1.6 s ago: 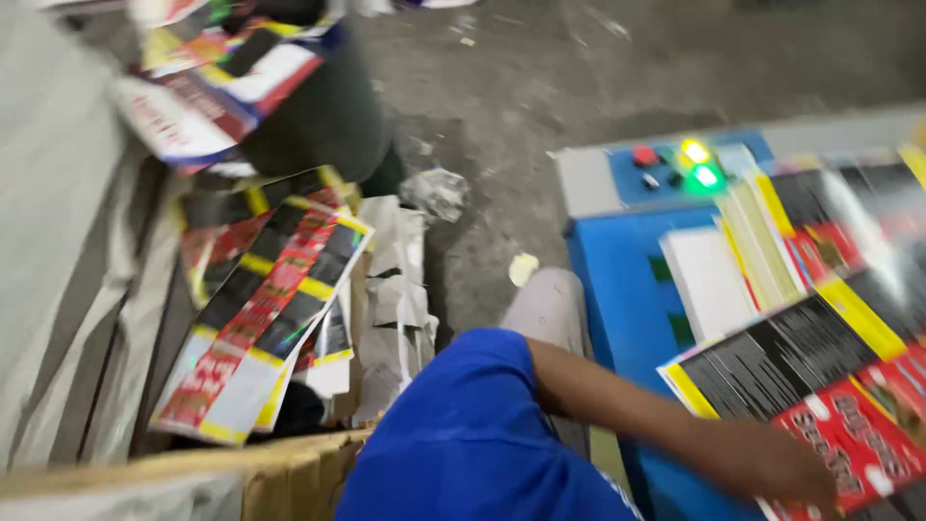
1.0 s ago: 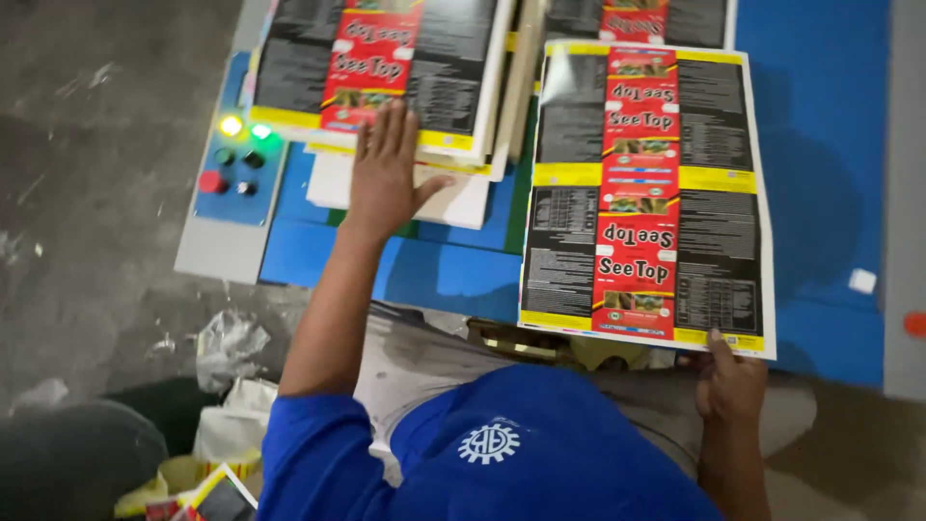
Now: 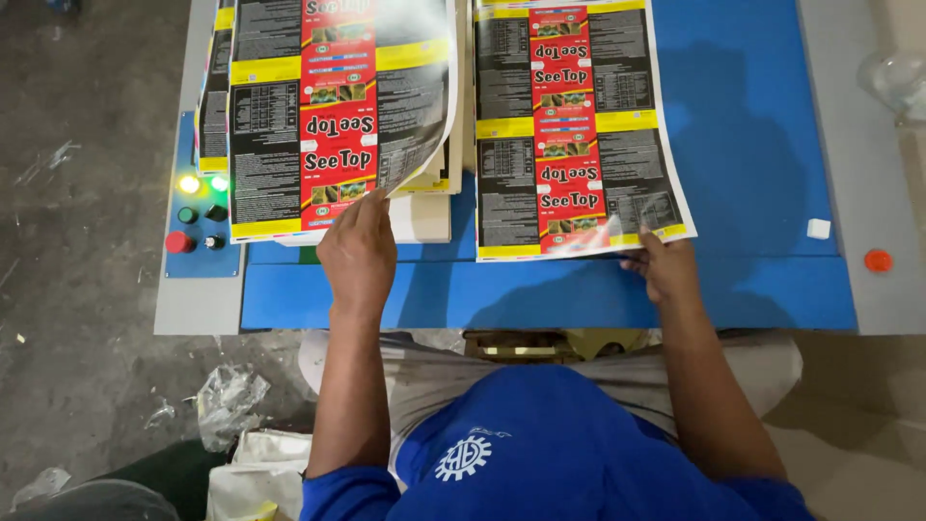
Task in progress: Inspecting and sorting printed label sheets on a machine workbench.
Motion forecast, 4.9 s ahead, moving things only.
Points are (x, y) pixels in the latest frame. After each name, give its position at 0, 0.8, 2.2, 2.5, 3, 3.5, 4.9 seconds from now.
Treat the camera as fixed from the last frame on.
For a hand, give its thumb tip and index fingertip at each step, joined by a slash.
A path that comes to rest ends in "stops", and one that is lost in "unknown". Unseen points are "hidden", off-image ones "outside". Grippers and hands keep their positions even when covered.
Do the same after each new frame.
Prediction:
printed SeeTop label sheet: (570, 123) (577, 56) (577, 56) hidden hidden hidden hidden
printed SeeTop label sheet: (340, 80) (444, 137) (574, 180) (565, 146) (568, 101) (568, 101) hidden
printed SeeTop label sheet: hidden (254, 76) (352, 98) (350, 103) (383, 120) (482, 149) (564, 158)
printed SeeTop label sheet: hidden hidden (236, 113) (236, 113) (236, 113) (236, 113) (350, 100)
left hand: (381, 204)/(379, 192) (532, 279)/(531, 251) (406, 206)/(402, 196) (406, 210)/(401, 200) (466, 249)/(464, 235) (475, 211)/(469, 186) (389, 206)/(389, 182)
right hand: (643, 231)/(641, 225) (576, 263)/(565, 253) (666, 310)/(660, 302) (654, 259)/(649, 253) (608, 267)/(604, 248) (648, 280)/(647, 273) (663, 282)/(660, 272)

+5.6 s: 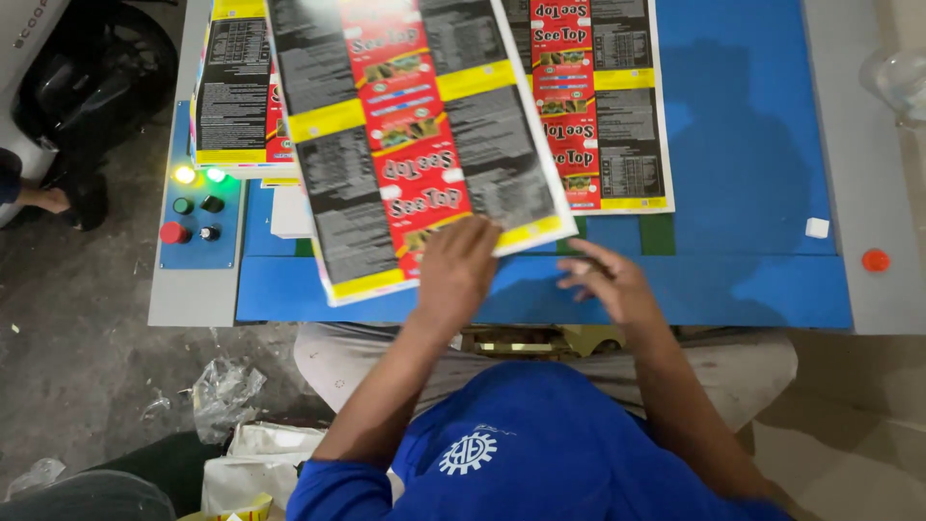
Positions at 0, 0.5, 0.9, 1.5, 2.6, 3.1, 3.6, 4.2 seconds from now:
printed SeeTop label sheet: (405, 109) (506, 150) (578, 185) (589, 196) (609, 82) stops
printed SeeTop label sheet: (237, 80) (237, 80) (237, 80) (355, 83) (405, 108) (499, 142) (577, 185) (584, 194)
printed SeeTop label sheet: hidden hidden hidden (235, 76) (235, 76) (235, 76) (328, 81) (352, 83)
left hand: (490, 255)/(493, 223) (438, 194)/(429, 168) (409, 193)/(371, 142) (396, 186)/(396, 177) (502, 250)/(500, 226) (430, 191)/(420, 164) (401, 194)/(381, 159) (405, 187)/(404, 173)
right hand: (586, 264)/(581, 243) (631, 280)/(629, 271) (668, 321)/(668, 311) (670, 329)/(671, 318) (588, 267)/(582, 245) (631, 280)/(624, 269) (682, 327)/(680, 314) (677, 329)/(675, 318)

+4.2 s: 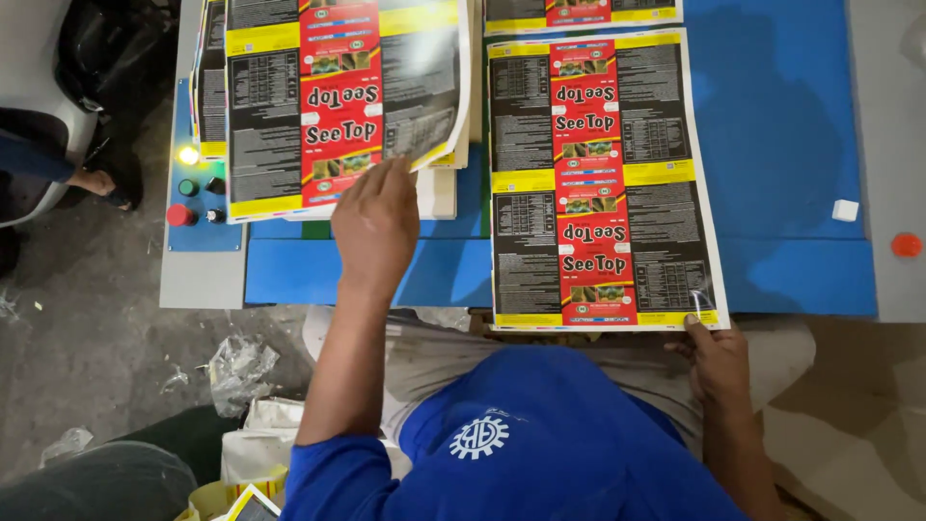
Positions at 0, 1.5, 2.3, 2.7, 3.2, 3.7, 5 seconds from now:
printed SeeTop label sheet: (593, 179) (578, 23) (578, 23) (578, 23) hidden hidden hidden
printed SeeTop label sheet: (342, 69) (495, 122) (603, 189) (583, 166) (578, 110) (633, 75) (633, 75)
printed SeeTop label sheet: (208, 75) (208, 75) (324, 73) (346, 79) (340, 81) (439, 109) (602, 187)
printed SeeTop label sheet: hidden hidden hidden (214, 76) (214, 76) (214, 76) (336, 70)
left hand: (406, 176)/(404, 161) (448, 182)/(435, 160) (362, 155)/(365, 139) (403, 185)/(402, 169) (400, 187)/(399, 168) (538, 254)/(537, 230) (390, 164)/(387, 170)
right hand: (689, 317)/(687, 306) (643, 262)/(644, 230) (715, 326)/(721, 295) (688, 304)/(697, 276) (681, 234)/(695, 215) (578, 253)/(567, 229) (693, 326)/(691, 316)

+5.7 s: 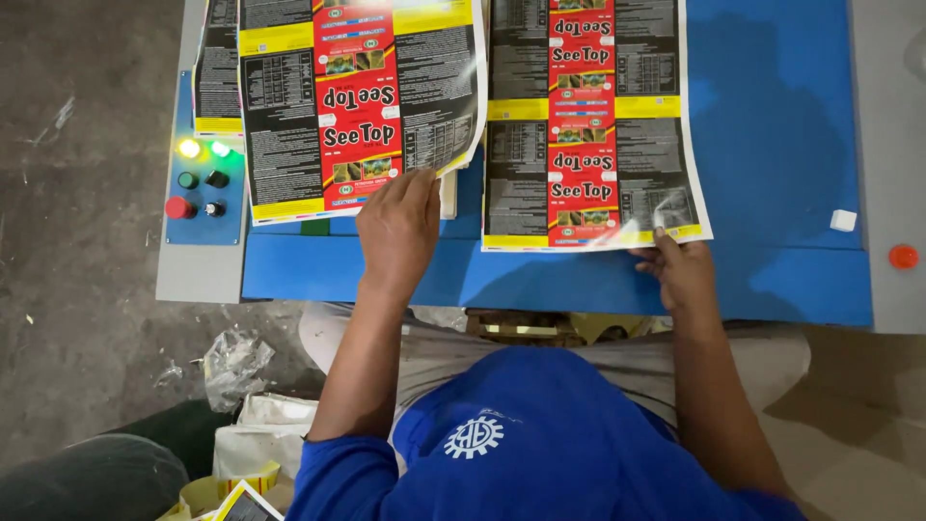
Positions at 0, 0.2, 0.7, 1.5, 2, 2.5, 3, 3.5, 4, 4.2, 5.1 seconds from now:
printed SeeTop label sheet: (584, 111) (607, 77) (607, 77) (607, 77) (607, 77) hidden hidden hidden hidden hidden hidden
printed SeeTop label sheet: (359, 69) (361, 67) (443, 104) (602, 173) (598, 176) (581, 119) (579, 18) (579, 18) (579, 18) (579, 18) hidden
printed SeeTop label sheet: (217, 61) (217, 61) (217, 61) (328, 66) (361, 72) (350, 77) (379, 86) (497, 133) (597, 167) (605, 187) (581, 128)
printed SeeTop label sheet: hidden hidden hidden hidden (219, 73) (219, 73) (219, 73) (219, 73) (317, 68) (327, 77) (326, 77)
left hand: (435, 183)/(430, 174) (438, 198)/(437, 184) (549, 269)/(551, 239) (382, 165)/(371, 139) (410, 181)/(407, 169) (409, 177)/(407, 167) (484, 219)/(480, 205) (472, 205)/(463, 183) (384, 180)/(361, 139) (374, 169)/(371, 142) (383, 174)/(382, 162)
right hand: (660, 235)/(656, 228) (657, 248)/(657, 234) (587, 252)/(574, 240) (711, 325)/(703, 314) (696, 323)/(688, 314) (668, 251)/(663, 248) (611, 258)/(607, 235) (630, 267)/(618, 261) (691, 316)/(686, 305) (697, 328)/(692, 316) (661, 250)/(657, 244)

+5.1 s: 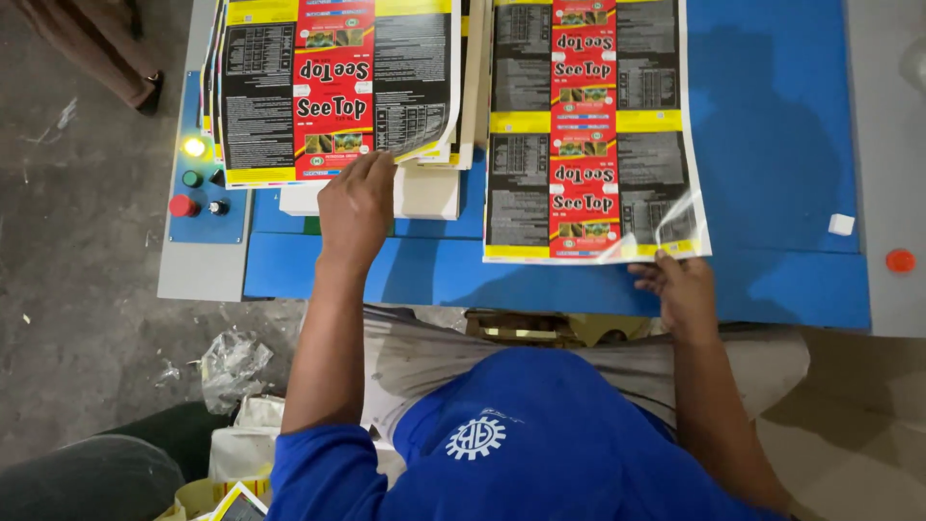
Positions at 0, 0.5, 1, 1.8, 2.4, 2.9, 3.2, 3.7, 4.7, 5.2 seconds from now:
printed SeeTop label sheet: (586, 123) (590, 64) (590, 64) (590, 64) hidden hidden hidden hidden hidden hidden
printed SeeTop label sheet: (336, 69) (337, 86) (458, 131) (615, 178) (599, 137) (621, 74) (621, 74) (621, 74) (621, 74) hidden
printed SeeTop label sheet: hidden (221, 92) (221, 92) (360, 69) (379, 68) (374, 64) (444, 92) (549, 126) (600, 177) (586, 116)
printed SeeTop label sheet: hidden hidden hidden hidden (249, 53) (249, 53) (249, 53) (249, 53) (380, 64) (370, 79)
left hand: (388, 170)/(388, 158) (497, 233)/(501, 216) (457, 188)/(449, 169) (386, 155)/(387, 140) (418, 174)/(417, 167) (427, 196)/(426, 176) (531, 253)/(531, 228) (418, 154)/(398, 121) (429, 179)/(426, 171) (433, 183)/(429, 171)
right hand: (662, 251)/(657, 245) (626, 260)/(624, 236) (647, 264)/(639, 251) (704, 335)/(700, 323) (673, 288)/(668, 283) (661, 263)/(666, 245) (578, 255)/(569, 231) (670, 278)/(664, 267) (687, 326)/(681, 315) (664, 248)/(661, 239)

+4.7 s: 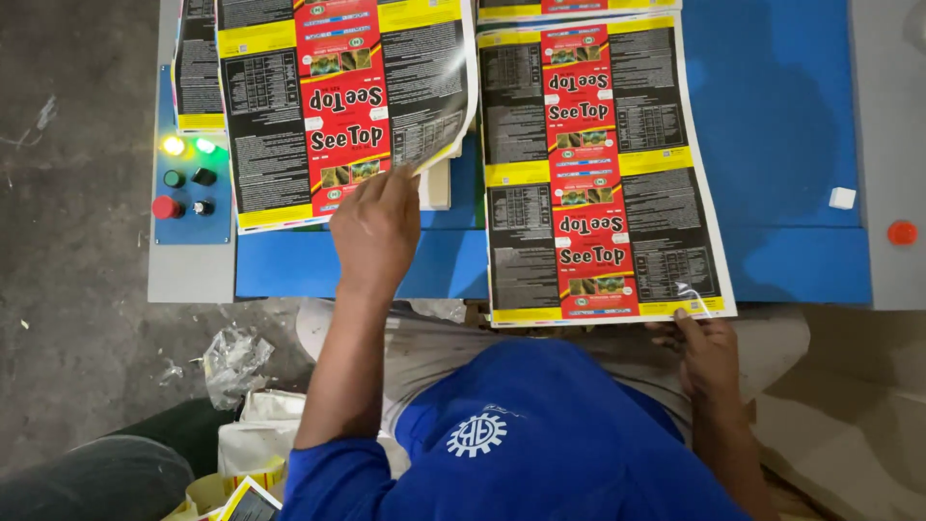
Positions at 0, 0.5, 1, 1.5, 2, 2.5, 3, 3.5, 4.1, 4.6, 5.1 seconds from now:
printed SeeTop label sheet: (587, 169) (571, 105) (600, 69) (600, 69) (600, 69) (600, 69) hidden hidden hidden hidden hidden
printed SeeTop label sheet: (343, 69) (331, 86) (388, 111) (499, 128) (601, 188) (599, 168) (576, 125) (573, 58) outside stops
printed SeeTop label sheet: (198, 61) (198, 61) (198, 61) (198, 61) (198, 61) (198, 61) (198, 61) outside (469, 101) (577, 140) (586, 161)
printed SeeTop label sheet: hidden hidden hidden hidden hidden hidden hidden hidden (277, 1) (277, 1) (306, 17)
left hand: (411, 178)/(407, 170) (415, 182)/(411, 169) (523, 249)/(517, 227) (286, 183)/(275, 179) (232, 187)/(211, 193) (215, 200)/(189, 210) (383, 158)/(329, 103) (329, 145)/(330, 137) (543, 260)/(539, 236) (407, 176)/(358, 128) (369, 155)/(367, 140)
right hand: (680, 312)/(674, 301) (656, 235)/(652, 225) (588, 252)/(580, 231) (662, 269)/(670, 248) (724, 332)/(728, 315) (715, 312)/(720, 287) (676, 252)/(677, 235) (659, 182)/(674, 171) (557, 231)/(549, 219) (658, 273)/(654, 266) (656, 290)/(649, 286)

